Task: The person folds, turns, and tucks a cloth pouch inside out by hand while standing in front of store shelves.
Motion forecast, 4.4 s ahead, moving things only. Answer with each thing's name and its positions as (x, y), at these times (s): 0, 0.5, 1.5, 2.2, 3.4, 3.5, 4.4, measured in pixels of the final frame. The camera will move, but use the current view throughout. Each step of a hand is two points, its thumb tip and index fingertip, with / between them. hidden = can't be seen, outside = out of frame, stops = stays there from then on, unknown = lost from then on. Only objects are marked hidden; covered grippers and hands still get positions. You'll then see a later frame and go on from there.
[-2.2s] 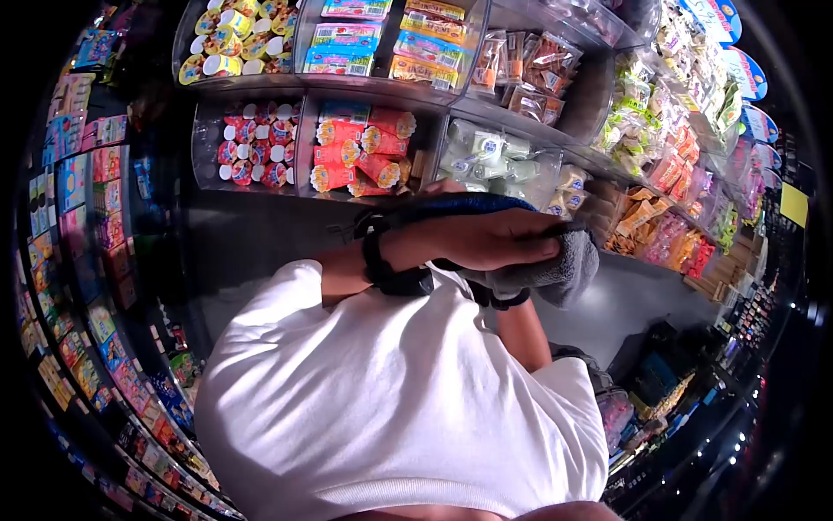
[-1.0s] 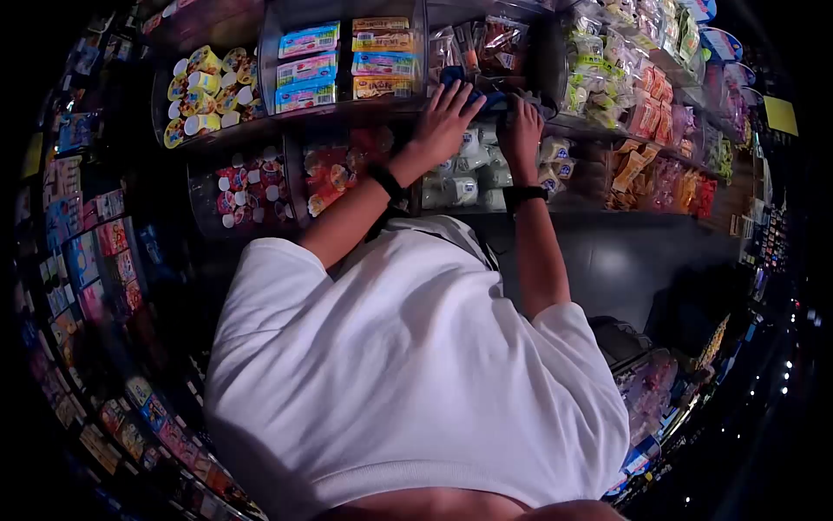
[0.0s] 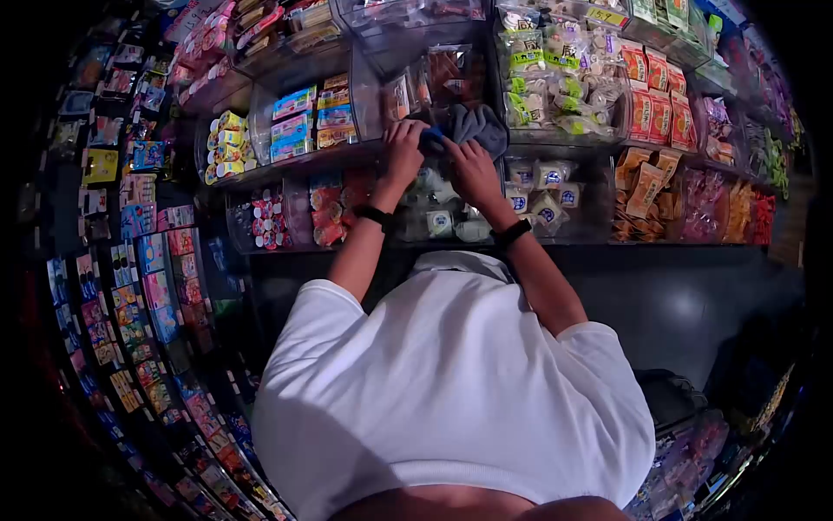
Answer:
gray and blue cloth: (471, 130) (461, 182) (511, 202) (528, 199) (613, 214) (616, 195) (595, 238)
left hand: (417, 143)/(426, 127) (447, 195)/(454, 183) (507, 211)/(492, 183) (535, 185)/(520, 166) (614, 224)/(608, 221) (614, 210)/(612, 207) (587, 241)/(586, 236)
right hand: (458, 166)/(449, 138) (483, 195)/(490, 172) (514, 207)/(515, 214) (527, 227)/(523, 235) (622, 218)/(619, 211) (622, 206)/(621, 194) (603, 250)/(612, 249)

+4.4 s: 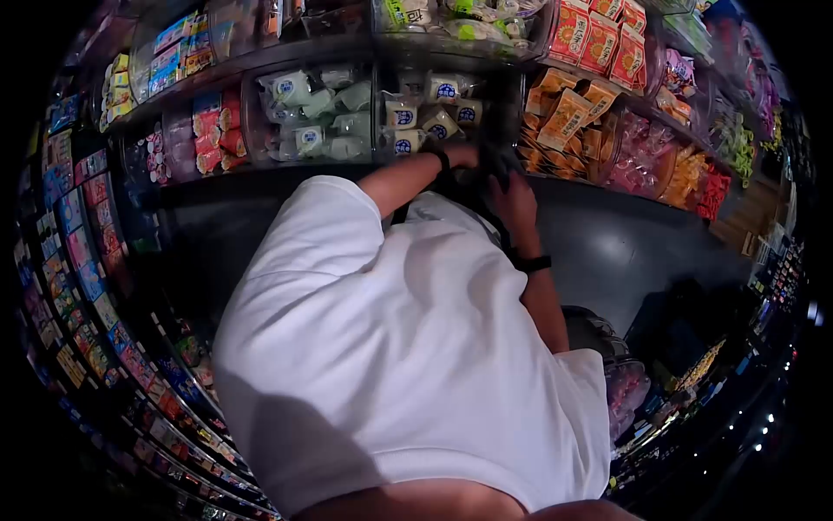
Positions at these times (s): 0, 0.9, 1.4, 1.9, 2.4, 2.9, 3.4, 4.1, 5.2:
gray and blue cloth: (493, 164) (500, 151) (473, 152) (487, 156) (392, 173) (404, 171) (439, 168) (447, 165) (372, 75)
left hand: (487, 166)/(488, 161) (472, 179)/(471, 168) (456, 182)/(460, 162) (457, 187)/(451, 172) (378, 190)/(377, 165) (372, 191)/(378, 179) (421, 187)/(424, 176) (435, 187)/(440, 164) (373, 97)/(356, 87)
right hand: (494, 179)/(509, 179) (505, 177)/(512, 160) (504, 191)/(504, 173) (497, 183)/(504, 169) (395, 155)/(398, 151) (413, 155)/(424, 149) (443, 154)/(450, 149) (453, 161)/(452, 162) (390, 78)/(390, 69)

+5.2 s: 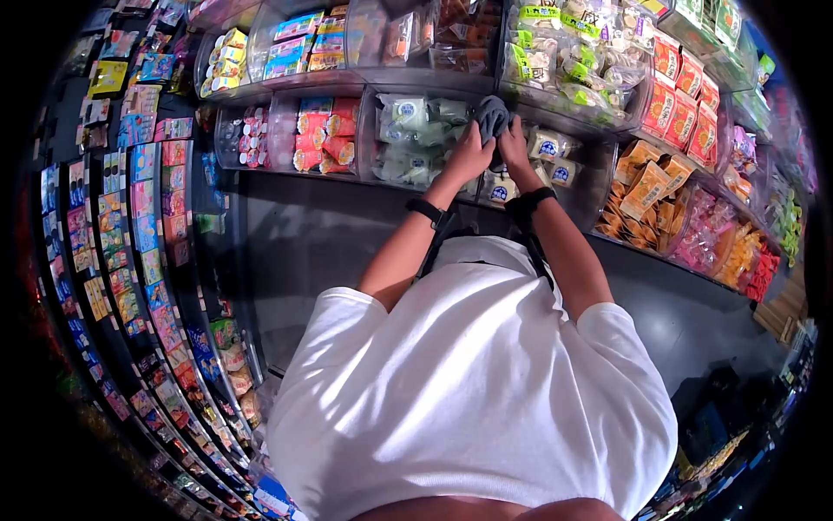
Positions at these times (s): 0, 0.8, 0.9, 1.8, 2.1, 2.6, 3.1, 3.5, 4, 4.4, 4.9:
gray and blue cloth: (491, 119) (498, 118) (494, 138) (571, 133) (543, 135) (566, 127) (550, 131) (465, 162) (475, 172) (478, 146) (525, 229)
left hand: (492, 139)/(477, 127) (501, 149)/(488, 122) (493, 167)/(486, 141) (562, 153)/(563, 143) (535, 156)/(543, 143) (567, 135)/(566, 124) (555, 141)/(549, 121) (456, 183)/(459, 176) (480, 187)/(477, 172) (482, 171)/(468, 140) (515, 247)/(517, 235)
right hand: (505, 126)/(504, 117) (502, 128)/(487, 132) (498, 149)/(484, 151) (579, 133)/(573, 126) (554, 116)/(545, 115) (577, 120)/(568, 118) (561, 126)/(560, 117) (473, 165)/(480, 141) (480, 184)/(478, 162) (484, 154)/(487, 133) (542, 248)/(533, 230)

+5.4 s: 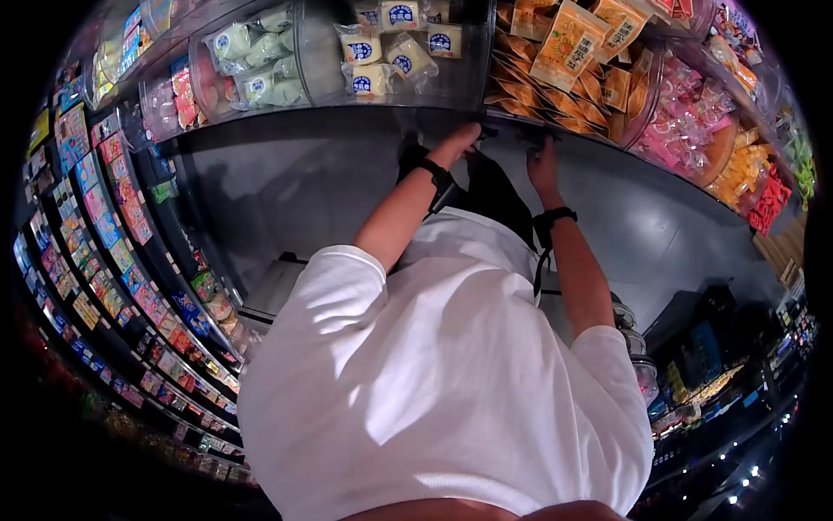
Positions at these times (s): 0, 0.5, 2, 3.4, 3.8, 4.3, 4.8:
gray and blue cloth: (510, 134) (445, 129) (451, 119) (633, 168) (574, 144) (673, 181) (607, 158)
left hand: (471, 123)/(479, 137) (374, 102)/(393, 104) (428, 108)/(431, 103) (620, 166)/(617, 157) (540, 128)/(532, 123) (629, 176)/(640, 168) (585, 159)/(594, 139)
right hand: (526, 149)/(538, 131) (425, 132)/(438, 117) (453, 126)/(469, 112) (643, 167)/(642, 166) (601, 166)/(601, 151) (667, 182)/(669, 178) (621, 175)/(623, 162)

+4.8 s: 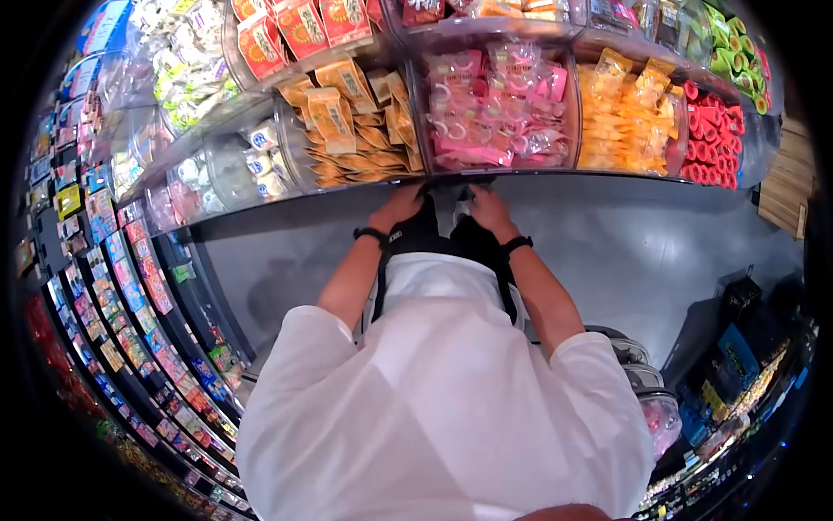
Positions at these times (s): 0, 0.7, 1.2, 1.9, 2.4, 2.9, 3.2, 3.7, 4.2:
gray and blue cloth: (449, 189) (465, 185) (347, 203) (276, 182) (278, 190) (244, 182) (242, 205) (244, 203) (232, 210)
left hand: (423, 198)/(430, 177) (437, 192)/(435, 179) (355, 198)/(365, 196) (274, 207)/(285, 188) (286, 209)/(288, 192) (261, 208)/(266, 208) (243, 224)/(249, 217) (246, 220)/(261, 222) (231, 220)/(248, 220)
right hand: (471, 199)/(473, 185) (482, 184)/(490, 176) (349, 222)/(341, 205) (270, 184)/(262, 165) (271, 186)/(266, 172) (231, 184)/(219, 169) (249, 226)/(233, 201) (242, 221)/(232, 205) (237, 226)/(232, 212)

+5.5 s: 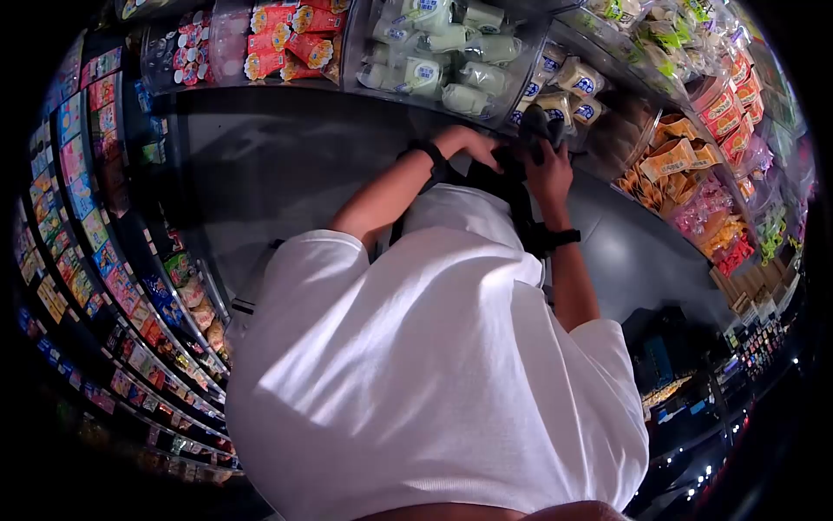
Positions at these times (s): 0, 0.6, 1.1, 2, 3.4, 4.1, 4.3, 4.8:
gray and blue cloth: (531, 138) (577, 155) (544, 138) (297, 62) (185, 46) (199, 48) (193, 61) (199, 54)
left hand: (504, 171)/(514, 150) (556, 182)/(545, 173) (522, 157)/(505, 163) (304, 81)/(293, 83) (175, 56)/(177, 45) (204, 75)/(205, 66) (192, 89)/(194, 77) (197, 56)/(209, 39)
right hand: (527, 150)/(538, 137) (581, 167)/(588, 162) (542, 146)/(551, 138) (319, 63)/(306, 48) (201, 55)/(197, 33) (200, 47)/(199, 32) (198, 56)/(194, 45) (193, 57)/(199, 36)

